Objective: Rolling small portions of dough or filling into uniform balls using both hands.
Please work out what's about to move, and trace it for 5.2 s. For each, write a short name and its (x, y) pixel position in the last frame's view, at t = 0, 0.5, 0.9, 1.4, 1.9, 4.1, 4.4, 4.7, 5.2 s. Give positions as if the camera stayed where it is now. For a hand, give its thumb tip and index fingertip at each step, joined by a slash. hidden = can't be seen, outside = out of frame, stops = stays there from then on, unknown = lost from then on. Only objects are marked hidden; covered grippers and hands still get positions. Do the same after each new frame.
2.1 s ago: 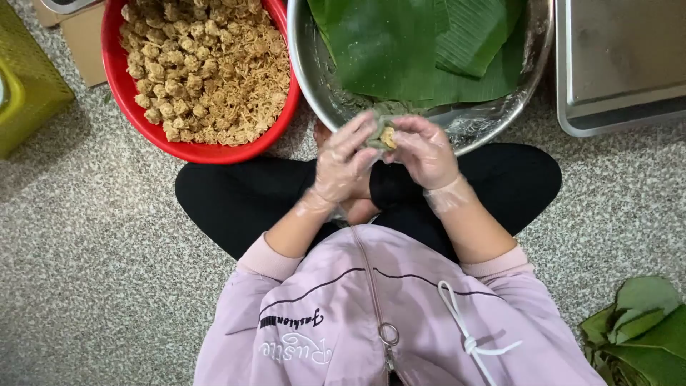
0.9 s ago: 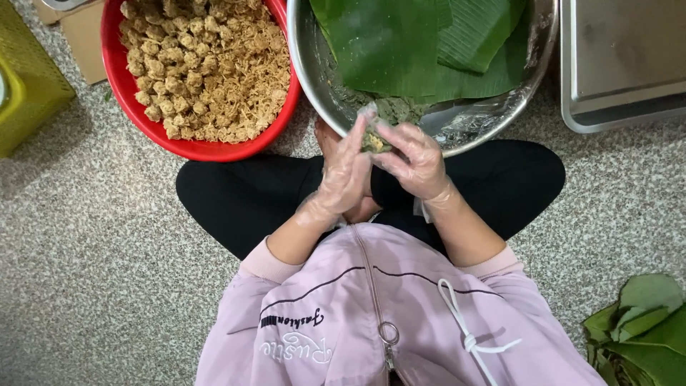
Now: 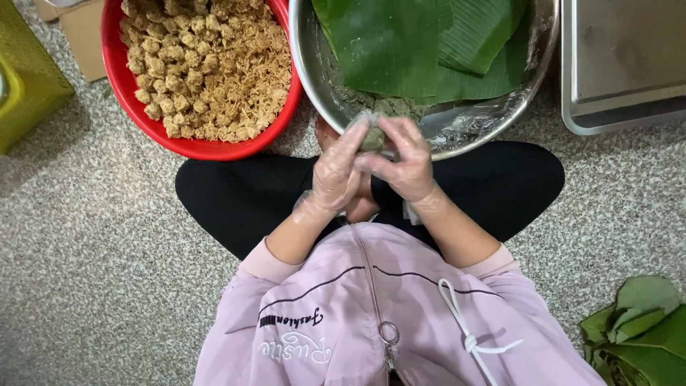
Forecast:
left hand: (369, 157)/(367, 120) (377, 153)/(373, 129) (358, 140)/(370, 127) (361, 118)/(369, 118) (350, 94)/(369, 77) outside (361, 14)/(363, 7) (375, 101)/(372, 98) (379, 122)/(383, 103)
right hand: (351, 159)/(372, 119) (367, 145)/(374, 119) (375, 152)/(376, 137) (385, 126)/(391, 118) (362, 80)/(384, 35) (391, 113)/(393, 105) (363, 111)/(372, 93) (365, 119)/(371, 117) (385, 122)/(382, 86)

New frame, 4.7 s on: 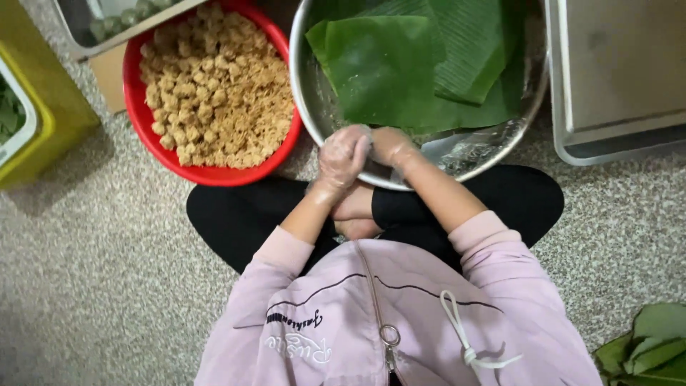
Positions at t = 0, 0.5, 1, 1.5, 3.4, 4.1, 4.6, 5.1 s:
green dough piece: hidden (382, 141) (369, 162) hidden (339, 153) (378, 149) stops
left hand: (370, 137)/(369, 133) (374, 156)/(379, 139) (369, 155)/(373, 149) (343, 110)/(371, 95) (168, 81)/(168, 86) (204, 78)/(194, 73) (224, 62)/(211, 58) (187, 76)/(166, 64)
right hand: (366, 150)/(372, 148) (381, 156)/(377, 123) (395, 144)/(399, 141) (354, 146)/(367, 107) (336, 162)/(339, 157) (378, 157)/(378, 148) stops

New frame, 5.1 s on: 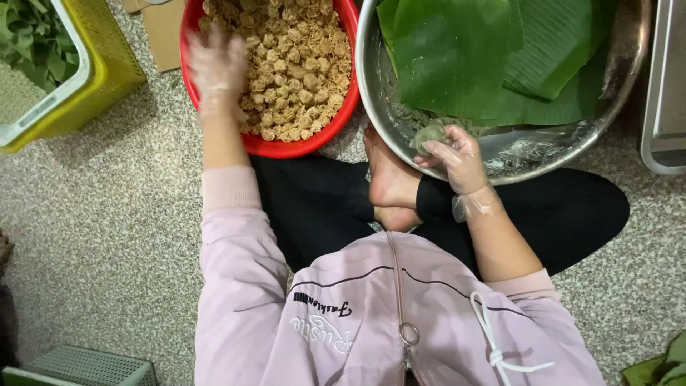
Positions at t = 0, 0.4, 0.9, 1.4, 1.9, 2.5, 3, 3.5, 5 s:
green dough piece: (431, 139) (430, 139) (430, 140) (427, 137) (425, 137) (405, 139) (289, 150) (308, 145) (414, 152)
left hand: (239, 40)/(219, 25) (305, 88)/(293, 102) (237, 72)/(212, 83) (216, 66)/(225, 78) (242, 60)/(254, 77) (315, 135)/(302, 129) (282, 152)/(284, 142) (293, 137)/(306, 132) (409, 163)/(411, 136)
right hand: (430, 146)/(430, 139) (428, 145)/(434, 140) (429, 146)/(433, 139) (426, 144)/(431, 139) (425, 144)/(428, 137) (399, 149)/(405, 138) (313, 93)/(316, 94) (315, 76)/(311, 82) (410, 164)/(421, 140)

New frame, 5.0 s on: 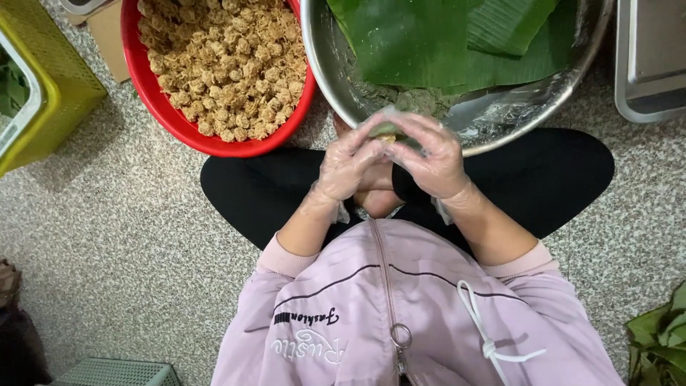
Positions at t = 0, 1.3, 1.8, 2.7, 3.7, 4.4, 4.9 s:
green dough piece: (386, 132) (380, 143) (378, 147) (379, 144) (370, 140) (359, 154) (361, 149)
tan filling ball: (388, 138) (381, 142) (378, 148) hidden hidden hidden hidden
left hand: (383, 143)/(382, 114) (387, 157)/(371, 116) (377, 159)/(374, 113) (375, 156)/(370, 127) (376, 161)/(363, 131) (353, 148)/(357, 126) (364, 159)/(364, 131)
right hand: (383, 145)/(390, 119) (386, 153)/(389, 119) (379, 162)/(384, 134) (369, 159)/(378, 130) (361, 146)/(370, 129) (352, 172)/(356, 138) (364, 159)/(368, 148)

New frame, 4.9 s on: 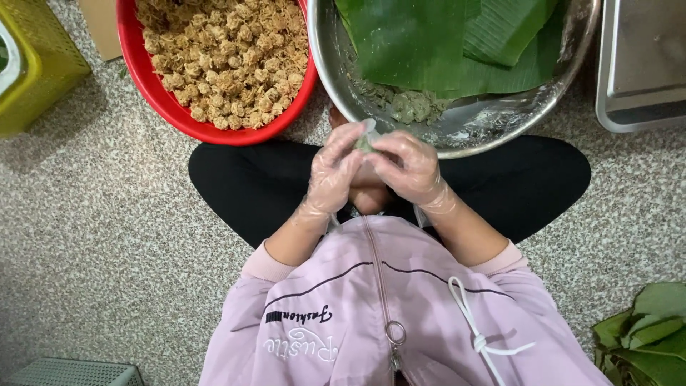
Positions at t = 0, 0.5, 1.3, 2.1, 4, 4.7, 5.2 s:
green dough piece: (364, 144) (371, 143) (372, 145) (374, 127) hidden hidden hidden
left hand: (368, 154)/(368, 126) (379, 150)/(382, 131) (369, 138)/(382, 131) (377, 119)/(382, 100) unknown
right hand: (367, 154)/(372, 143) (374, 152)/(375, 145) (376, 148)/(373, 136) (406, 115)/(407, 113) (434, 80)/(439, 65) (413, 98)/(417, 99) (421, 121)/(413, 98)

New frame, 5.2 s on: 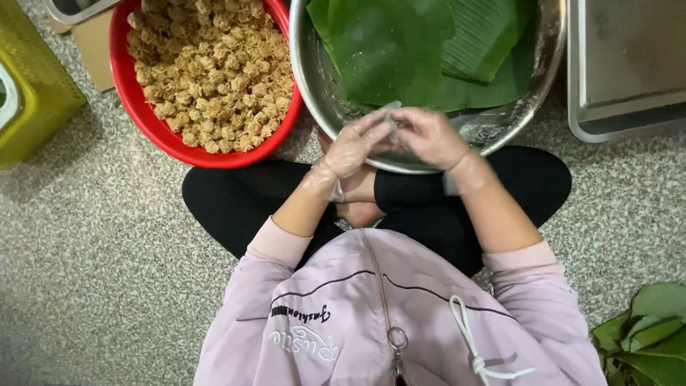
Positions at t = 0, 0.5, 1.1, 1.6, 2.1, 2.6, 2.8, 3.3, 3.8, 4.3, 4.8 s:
green dough piece: (393, 131) (382, 119) (370, 121) (382, 132) (368, 127) (382, 126) (389, 116) (393, 123) (397, 129) (378, 124) (383, 132)
left hand: (389, 122)/(392, 107) (374, 118)/(375, 105) (365, 112)/(363, 92) (385, 138)/(383, 128) (364, 119)/(368, 103) (374, 117)/(387, 105) (381, 126)/(389, 104) (392, 136)/(392, 117) (411, 135)/(406, 121) (375, 132)/(380, 107) (377, 135)/(385, 113)
right hand: (397, 139)/(388, 119) (404, 133)/(409, 121) (385, 130)/(380, 117) (382, 141)/(378, 138) (398, 126)/(401, 118) (384, 119)/(385, 104) (378, 127)/(386, 107) (341, 95)/(338, 71) (261, 137)/(260, 132) (384, 140)/(386, 126) (373, 144)/(376, 116)

